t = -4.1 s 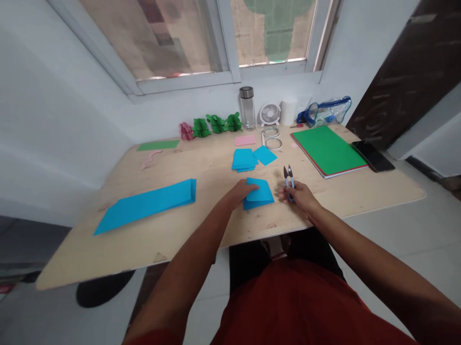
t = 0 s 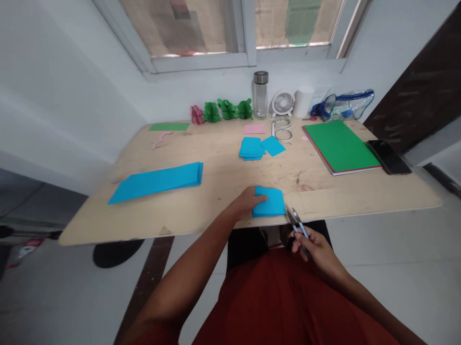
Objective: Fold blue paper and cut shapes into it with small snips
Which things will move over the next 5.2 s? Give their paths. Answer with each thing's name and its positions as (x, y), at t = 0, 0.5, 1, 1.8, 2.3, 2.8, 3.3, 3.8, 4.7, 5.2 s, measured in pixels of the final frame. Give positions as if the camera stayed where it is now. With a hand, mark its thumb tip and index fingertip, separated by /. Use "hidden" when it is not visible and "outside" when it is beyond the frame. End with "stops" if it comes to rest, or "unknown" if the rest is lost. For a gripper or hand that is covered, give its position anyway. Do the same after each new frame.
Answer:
right hand: (293, 232)/(292, 241) (290, 239)/(289, 245) (286, 232)/(285, 237) (289, 230)/(285, 234) (290, 229)/(286, 234) (290, 229)/(286, 233) (290, 230)/(286, 233) (289, 230)/(287, 233) (286, 228)/(284, 233) (285, 225)/(285, 236)

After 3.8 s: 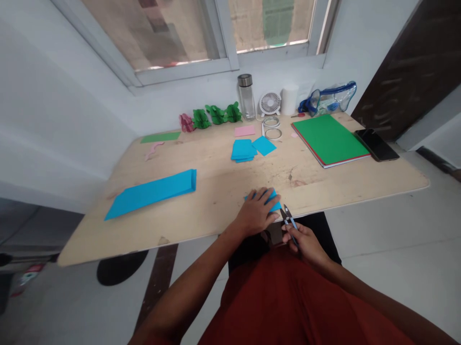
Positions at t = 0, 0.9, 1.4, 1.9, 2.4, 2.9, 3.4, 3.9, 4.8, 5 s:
folded blue paper: (269, 200) (270, 202) (269, 204) (272, 212) (273, 214) (272, 213) (273, 214) (252, 187) (244, 147) (244, 148)
small blue-handled snips: (289, 219) (286, 219) (288, 218) (288, 224) (290, 220) (288, 216) (317, 203) (300, 177) stops
left hand: (276, 216)/(279, 199) (274, 227)/(279, 204) (273, 229)/(278, 204) (273, 235)/(280, 212) (271, 233)/(279, 213) (270, 228)/(280, 215) (271, 229)/(281, 215) (246, 189)/(250, 182) (236, 144)/(233, 145) (236, 148)/(232, 147)
right hand: (285, 226)/(284, 229) (281, 224)/(280, 230) (281, 221)/(282, 232) (281, 229)/(281, 237) (282, 221)/(282, 233) (280, 218)/(283, 235) (312, 207)/(307, 213) (303, 180)/(302, 175) (269, 144)/(272, 142) (266, 145)/(270, 141)

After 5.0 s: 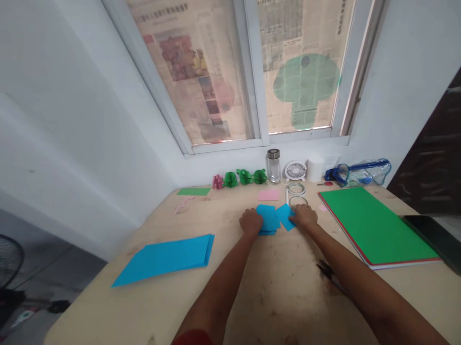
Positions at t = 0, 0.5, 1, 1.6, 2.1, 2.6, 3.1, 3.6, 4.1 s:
single blue paper square: (287, 217) (289, 214) (264, 217) hidden hidden hidden hidden hidden hidden
left hand: (259, 216)/(255, 214) (259, 215)/(255, 213) (255, 210)/(253, 209) (254, 212)/(256, 210) (260, 210)/(257, 210) (270, 208)/(267, 205) (265, 215)/(265, 207) (274, 235)/(272, 224) (272, 233)/(272, 224)
right hand: (292, 218)/(295, 211) (296, 214)/(296, 212) (271, 216)/(270, 210) (263, 226)/(261, 218) (273, 207)/(271, 200) (265, 249)/(265, 250) (274, 230)/(272, 226) (276, 216)/(277, 212) (280, 213)/(282, 209)

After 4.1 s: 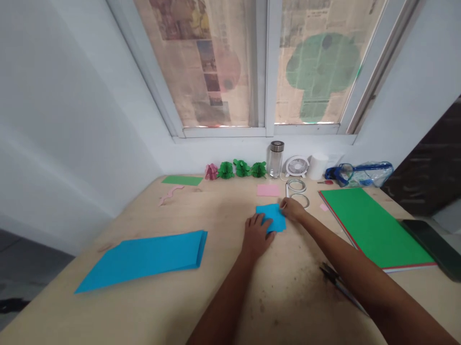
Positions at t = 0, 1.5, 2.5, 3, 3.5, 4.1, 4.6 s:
left hand: (273, 233)/(272, 223) (275, 236)/(279, 226) (250, 222)/(254, 215) (252, 221)/(255, 215) (252, 221)/(255, 215) (251, 222)/(254, 215) (253, 222)/(254, 208)
right hand: (280, 211)/(282, 207) (293, 218)/(284, 212) (263, 206)/(257, 205) unknown

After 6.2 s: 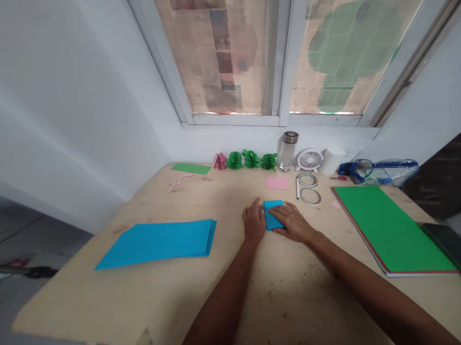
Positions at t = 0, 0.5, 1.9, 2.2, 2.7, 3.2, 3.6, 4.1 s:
long blue paper strip: (161, 241) (161, 241) (161, 241) (165, 240) (165, 240) (166, 243) (249, 295) (295, 314)
left hand: (260, 212)/(260, 199) (261, 212)/(262, 200) (236, 222)/(236, 212) (209, 250)/(198, 235) (205, 249)/(201, 242) (188, 259)/(193, 253) (247, 338)/(262, 329) (265, 299)/(271, 309)

